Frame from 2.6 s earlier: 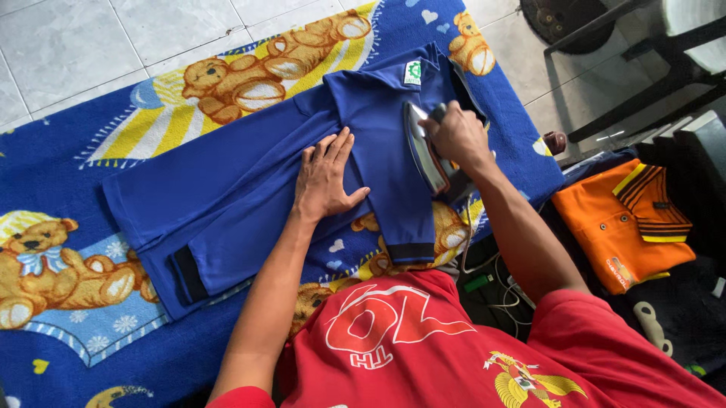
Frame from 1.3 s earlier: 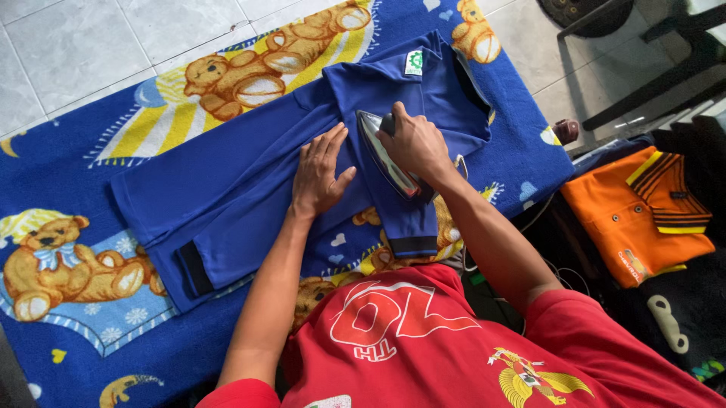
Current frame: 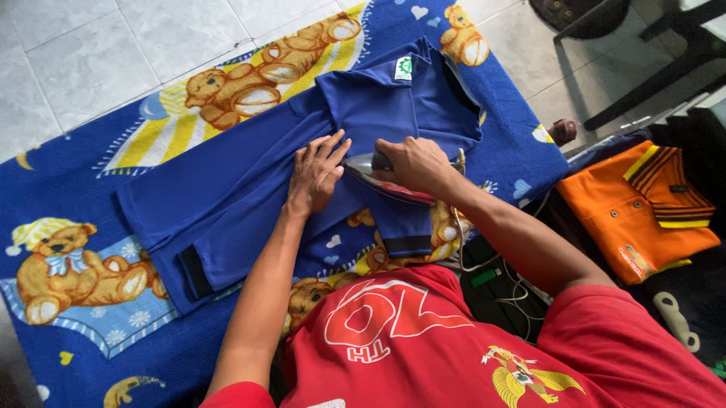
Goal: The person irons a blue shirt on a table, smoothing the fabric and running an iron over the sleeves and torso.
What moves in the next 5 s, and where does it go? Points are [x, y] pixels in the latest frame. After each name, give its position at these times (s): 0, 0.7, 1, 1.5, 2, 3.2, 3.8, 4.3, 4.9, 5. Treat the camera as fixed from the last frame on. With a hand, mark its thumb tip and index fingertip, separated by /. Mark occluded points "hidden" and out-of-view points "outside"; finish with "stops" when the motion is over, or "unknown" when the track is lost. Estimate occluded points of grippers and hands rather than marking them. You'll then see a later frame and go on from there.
clothes iron: [395, 178] [403, 222] [421, 228] [426, 248] [531, 182] [652, 106] [557, 87] [541, 91] stops
blue long-sleeved shirt: [293, 181] [293, 181] [293, 181] [293, 181] [293, 181] [293, 181] [293, 181] [293, 181] [289, 168] [290, 165]
left hand: [341, 172]/[348, 141] [341, 174]/[347, 142] [343, 173]/[349, 141] [341, 168]/[345, 142] [414, 219]/[412, 173] [415, 217]/[414, 172] [419, 216]/[416, 171] [330, 213]/[347, 190] [320, 197]/[311, 173] [321, 196]/[310, 171]
right hand: [372, 174]/[385, 157] [392, 228]/[388, 202] [417, 239]/[419, 213] [416, 258]/[416, 231] [540, 170]/[539, 172] [670, 118]/[648, 120] [563, 110]/[551, 107] [464, 151]/[471, 165] [462, 185]/[457, 188] [482, 195]/[478, 197]

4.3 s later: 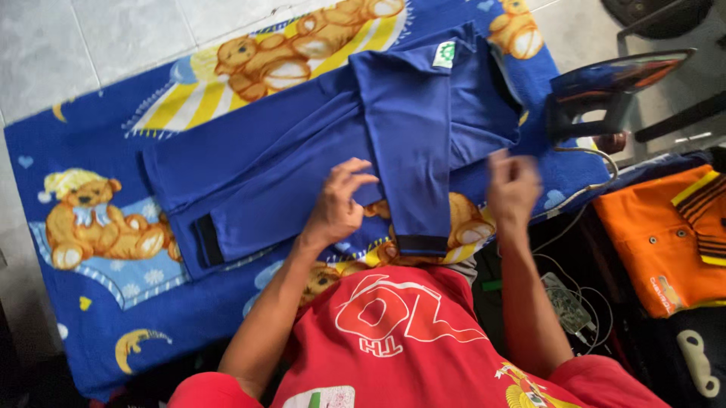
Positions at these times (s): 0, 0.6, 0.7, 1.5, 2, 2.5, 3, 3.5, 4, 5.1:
blue long-sleeved shirt: [329, 147] [313, 151] [315, 148] [318, 166] [318, 162] [324, 158] [324, 158] [324, 158] [324, 158] [329, 160]
left hand: [351, 202]/[371, 180] [343, 184]/[336, 158] [343, 183]/[336, 156] [355, 159]/[355, 115] [380, 152]/[379, 107] [383, 156]/[404, 133] [343, 122]/[322, 87] [234, 159]/[191, 131] [253, 136]/[209, 107] [379, 148]/[380, 143]
right hand: [497, 154]/[502, 170] [490, 190]/[484, 192] [510, 203]/[505, 204] [459, 100]/[482, 91] [462, 101]/[487, 97] [412, 88]/[440, 46] [397, 89]/[418, 47] [315, 113]/[325, 66] [364, 82]/[367, 50] [429, 106]/[442, 65]

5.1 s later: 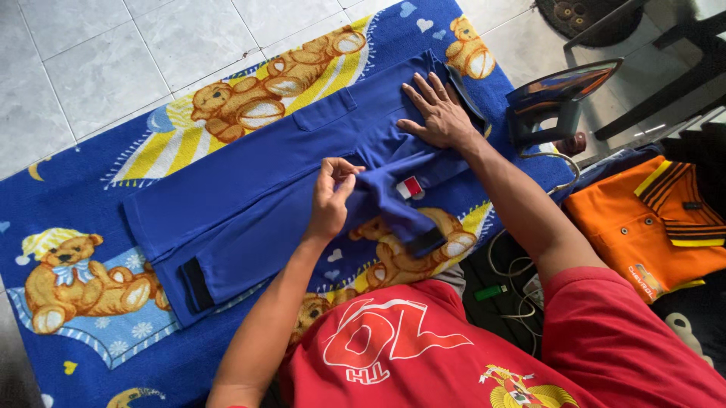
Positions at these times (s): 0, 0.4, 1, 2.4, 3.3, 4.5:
left hand: [354, 172]/[354, 166] [416, 259]/[423, 223] [254, 169]/[252, 150] [215, 201]/[212, 188] [158, 186]/[155, 194] [161, 186]/[150, 195]
right hand: [398, 125]/[406, 85] [398, 124]/[406, 84] [401, 124]/[406, 82] [418, 93]/[419, 82] [359, 110]/[369, 74] [351, 81]/[358, 70]

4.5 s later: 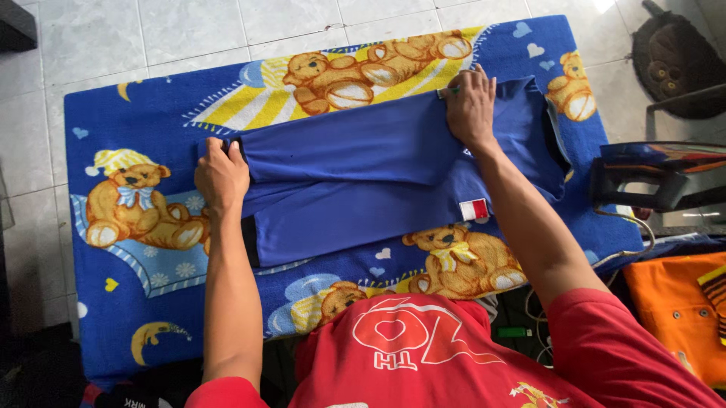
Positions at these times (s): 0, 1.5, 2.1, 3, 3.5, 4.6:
clothes iron: [656, 173] [656, 173] [656, 173] [656, 173] [640, 120] [272, 144]
left hand: [236, 141]/[224, 146] [289, 146]/[268, 119] [359, 153]/[332, 116] [447, 208]/[446, 159] [322, 158]/[306, 133] [247, 163]/[212, 140]
right hand: [444, 91]/[454, 82] [361, 148]/[381, 100] [397, 131]/[430, 91] [588, 197]/[623, 216] [630, 125]/[646, 130] [249, 118]/[271, 109]

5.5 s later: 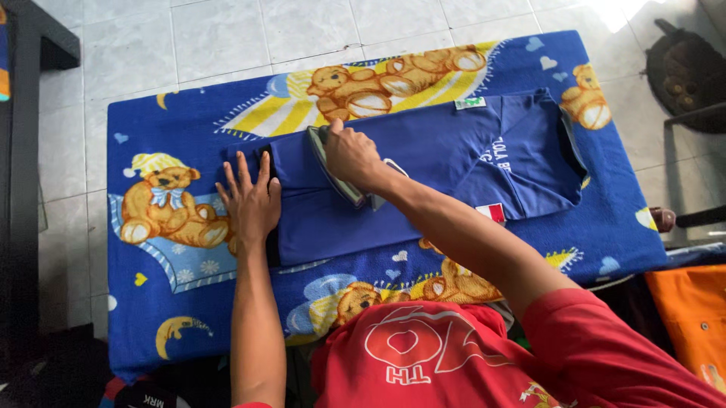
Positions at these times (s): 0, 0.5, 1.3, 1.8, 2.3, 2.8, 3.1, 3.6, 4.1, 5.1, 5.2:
clothes iron: [338, 168] [341, 158] [400, 153] [457, 163] [483, 153] [512, 148] [534, 142] [540, 146] [511, 162] [309, 177] [307, 177]
left hand: [276, 181]/[265, 155] [305, 168]/[291, 136] [330, 171]/[298, 138] [375, 168]/[357, 134] [450, 193]/[419, 133] [451, 196]/[420, 130] [449, 195]/[420, 130] [449, 201]/[419, 134] [356, 178]/[323, 142] [267, 192]/[251, 192] [266, 192]/[251, 192]
right hand: [332, 142]/[341, 135] [333, 135]/[341, 128] [390, 124]/[403, 122] [454, 138]/[476, 131] [488, 125]/[505, 124] [515, 118]/[542, 115] [544, 107]/[573, 109] [549, 113]/[578, 113] [515, 128]/[539, 127] [290, 157]/[309, 143] [287, 157]/[305, 144]

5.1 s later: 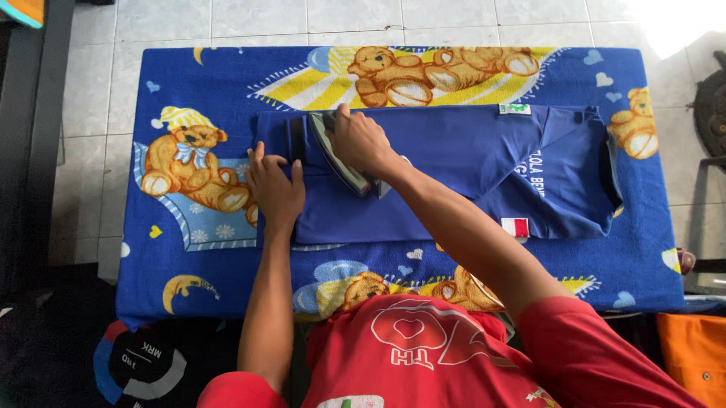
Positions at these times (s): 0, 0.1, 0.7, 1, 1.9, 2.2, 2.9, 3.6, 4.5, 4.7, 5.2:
clothes iron: [343, 154] [340, 154] [326, 156] [326, 158] [317, 161] [336, 173] [372, 153] [362, 146] [455, 143] [487, 155] [512, 161]
left hand: [298, 164]/[282, 161] [297, 163]/[282, 161] [290, 162]/[283, 164] [286, 161]/[280, 162] [277, 167]/[266, 152] [293, 163]/[273, 147] [323, 151]/[297, 118] [328, 160]/[293, 121] [376, 150]/[367, 107] [430, 159]/[409, 115] [430, 167]/[406, 116]
right hand: [328, 131]/[348, 120] [325, 131]/[344, 120] [307, 134]/[324, 121] [308, 137]/[326, 124] [299, 145]/[315, 132] [322, 156]/[338, 140] [366, 129]/[378, 121] [349, 120]/[366, 111] [448, 112]/[467, 113] [488, 128]/[509, 125] [514, 129]/[540, 128]

